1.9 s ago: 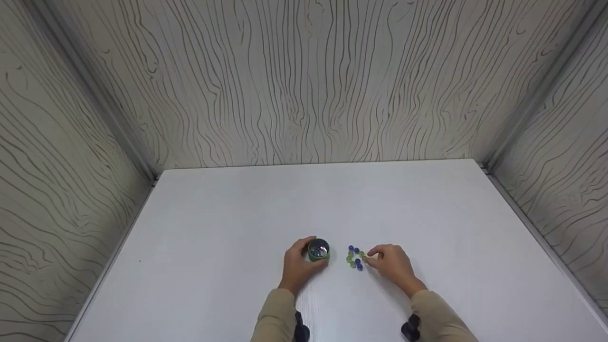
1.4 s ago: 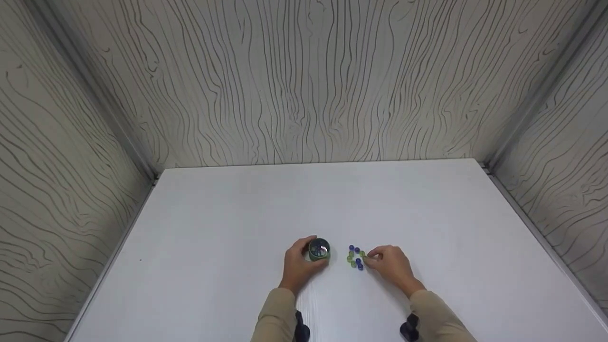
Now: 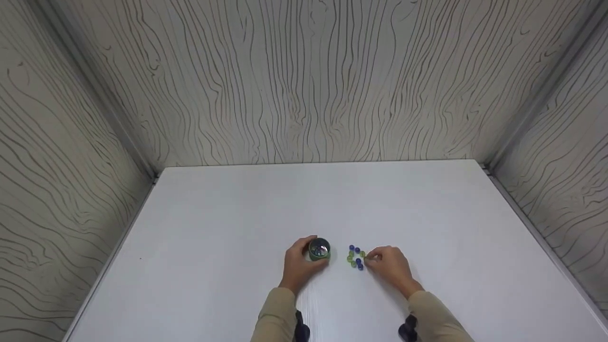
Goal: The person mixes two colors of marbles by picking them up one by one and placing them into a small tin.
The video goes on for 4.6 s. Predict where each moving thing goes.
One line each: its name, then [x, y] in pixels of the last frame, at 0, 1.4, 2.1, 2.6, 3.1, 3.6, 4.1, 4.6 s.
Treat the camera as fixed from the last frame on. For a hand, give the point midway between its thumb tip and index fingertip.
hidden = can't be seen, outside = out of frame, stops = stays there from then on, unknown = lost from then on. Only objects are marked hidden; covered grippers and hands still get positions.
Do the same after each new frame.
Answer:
green glass marble: [366, 258] [364, 256] [356, 253] [349, 251] [342, 250] [338, 250] [333, 249] [331, 248]
right hand: [374, 268] [371, 267] [362, 263] [357, 260] [350, 260] [345, 259] [341, 258] [338, 256]

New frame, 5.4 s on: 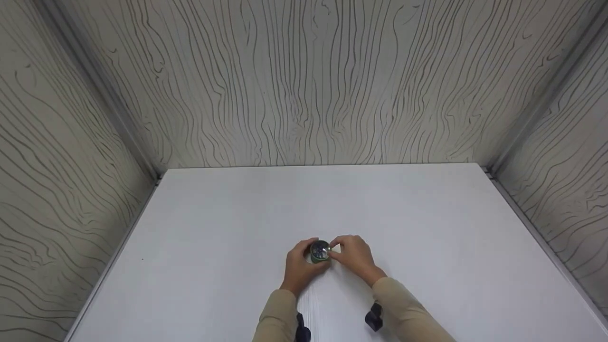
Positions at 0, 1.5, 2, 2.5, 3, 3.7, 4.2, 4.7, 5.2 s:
blue glass marble: hidden hidden [355, 274] [345, 277] [330, 274] hidden hidden hidden hidden
right hand: [336, 258] [339, 260] [344, 262] [348, 277] [339, 282] [330, 282] [325, 281] [328, 283] [333, 286]

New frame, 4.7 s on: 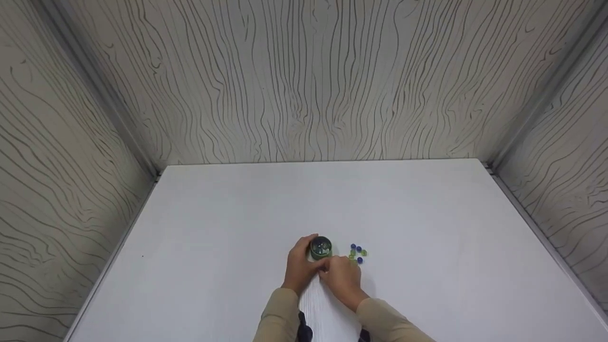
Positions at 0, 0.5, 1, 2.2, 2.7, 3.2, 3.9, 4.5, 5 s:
blue glass marble: hidden hidden [327, 270] [330, 267] [330, 264] [330, 260] [329, 255] [328, 250] [328, 249]
right hand: [328, 279] [333, 282] [333, 279] [337, 275] [337, 272] [336, 270] [336, 264] [335, 260] [335, 258]

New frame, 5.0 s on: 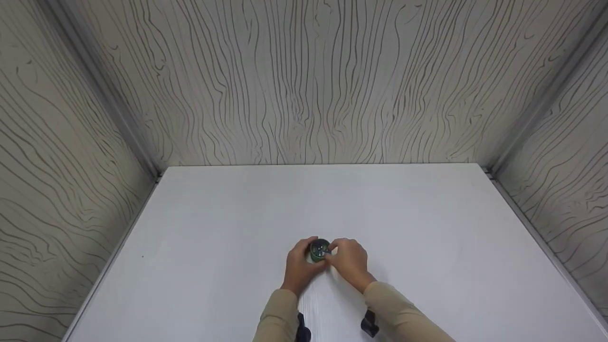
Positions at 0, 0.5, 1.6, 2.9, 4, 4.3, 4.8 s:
right hand: [334, 260] [335, 260] [335, 259] [341, 262] [350, 262] [356, 265] [361, 272]

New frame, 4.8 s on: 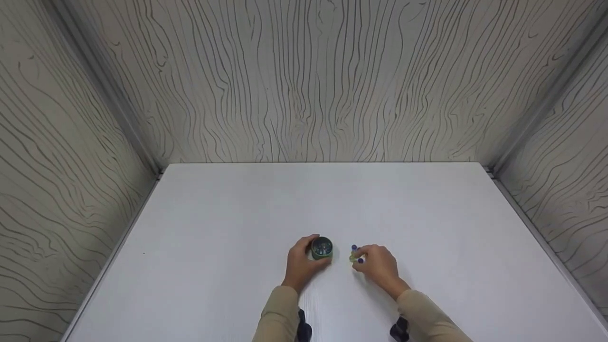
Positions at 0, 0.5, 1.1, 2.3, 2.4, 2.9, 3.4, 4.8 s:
green glass marble: hidden [356, 263] [355, 263] [355, 264] [355, 264] [354, 263] [352, 260] [344, 253]
right hand: [362, 271] [364, 272] [364, 273] [363, 274] [363, 274] [362, 272] [359, 268] [352, 261]

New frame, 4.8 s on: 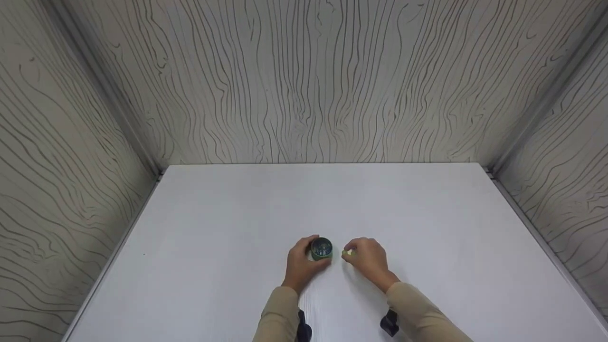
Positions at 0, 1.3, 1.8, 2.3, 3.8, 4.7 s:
green glass marble: [344, 254] [335, 249] [332, 247] [330, 247] stops
right hand: [352, 261] [343, 257] [341, 255] [338, 256] stops

